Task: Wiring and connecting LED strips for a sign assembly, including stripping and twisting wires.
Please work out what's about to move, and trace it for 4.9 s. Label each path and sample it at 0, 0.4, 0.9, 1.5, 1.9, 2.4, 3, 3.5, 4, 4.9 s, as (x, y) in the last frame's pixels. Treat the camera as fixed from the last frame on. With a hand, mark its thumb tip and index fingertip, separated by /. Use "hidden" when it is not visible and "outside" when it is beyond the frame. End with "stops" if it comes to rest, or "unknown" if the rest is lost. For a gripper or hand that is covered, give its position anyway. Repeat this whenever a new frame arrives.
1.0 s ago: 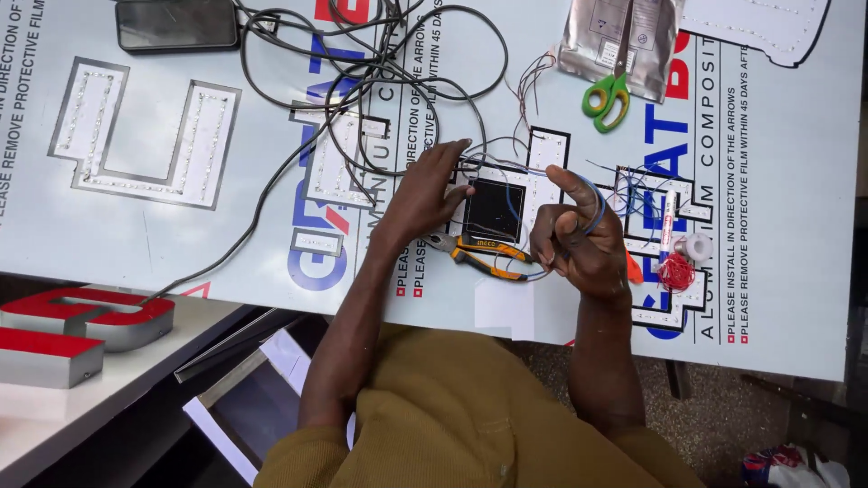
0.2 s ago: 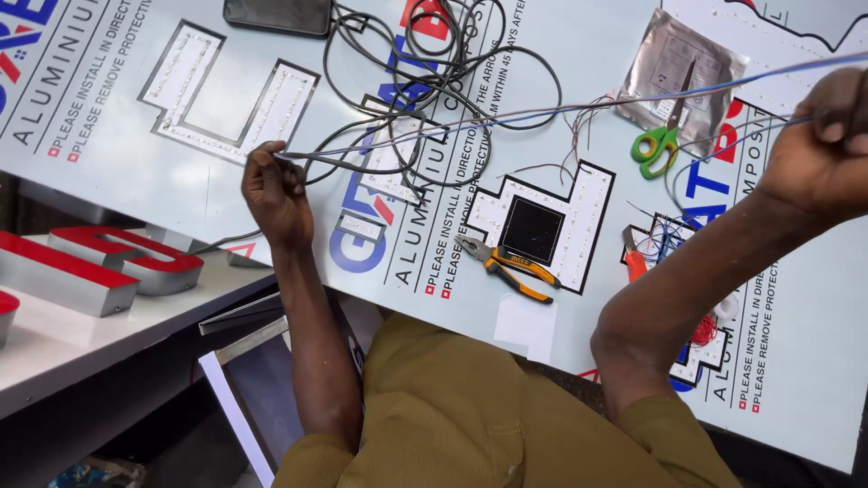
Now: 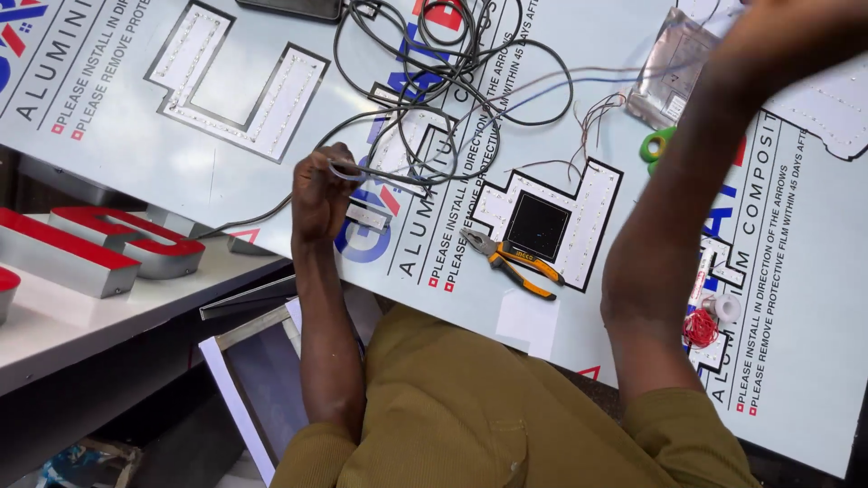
orange and black pliers: (507, 260) (507, 260) (507, 260) (518, 246) (533, 255) (515, 248) (536, 226) (532, 223) (527, 187) (549, 248)
thin blue and white wire: (495, 111) (399, 135) (463, 144) (466, 134) (466, 134) (466, 134) (466, 134) (466, 134) (466, 134) hidden
long black power cable: (441, 79) (441, 79) (448, 91) (443, 89) (440, 91) (432, 93) (445, 93) (450, 89) (457, 86) (451, 80)
left hand: (313, 155)/(351, 170) (344, 166)/(356, 179) (473, 187)/(467, 184) (509, 193)/(507, 196) (527, 206)/(530, 198) (516, 192)/(527, 180) (514, 187)/(515, 183) (519, 204)/(522, 200) (505, 171)/(508, 182) (508, 179)/(543, 116)
right hand: (850, 18)/(842, 30) (438, 147)/(429, 142) (498, 223)/(500, 202) (527, 258)/(531, 232) (645, 275)/(664, 258) (514, 271)/(527, 239) (531, 265)/(528, 220) (517, 253)/(510, 232) (522, 209)/(522, 198) (541, 262)/(544, 234)

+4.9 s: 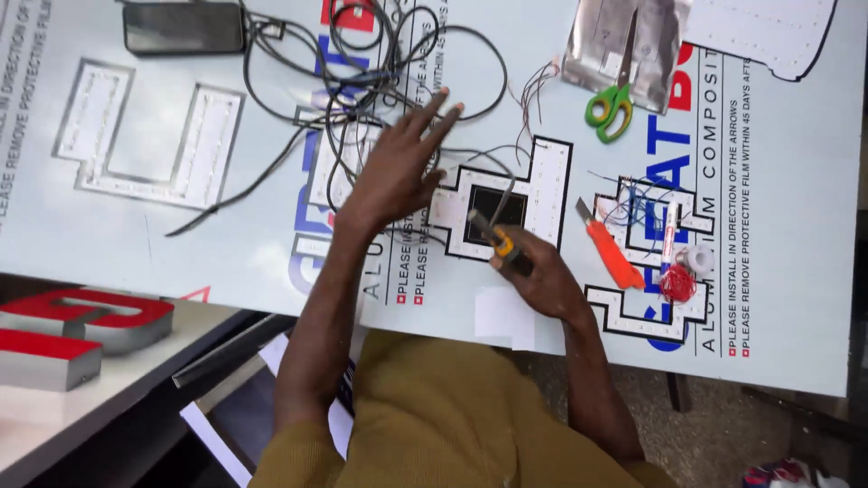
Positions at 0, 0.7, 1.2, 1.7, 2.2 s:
orange and black pliers: (499, 241) (506, 225) (482, 221) (508, 242) (498, 269)
long black power cable: (380, 79) (361, 117) (398, 169) (411, 176) (393, 198)
black cable offcut: (258, 176) (207, 128) (429, 268) (509, 330) hidden
left hand: (444, 179)/(463, 109) (194, 130)/(219, 108) (393, 277)/(424, 226) (471, 316)/(465, 272) outside
right hand: (494, 257)/(493, 227) (503, 257)/(492, 228) (476, 260)/(452, 225) (482, 298)/(465, 287) (455, 327)/(427, 310)

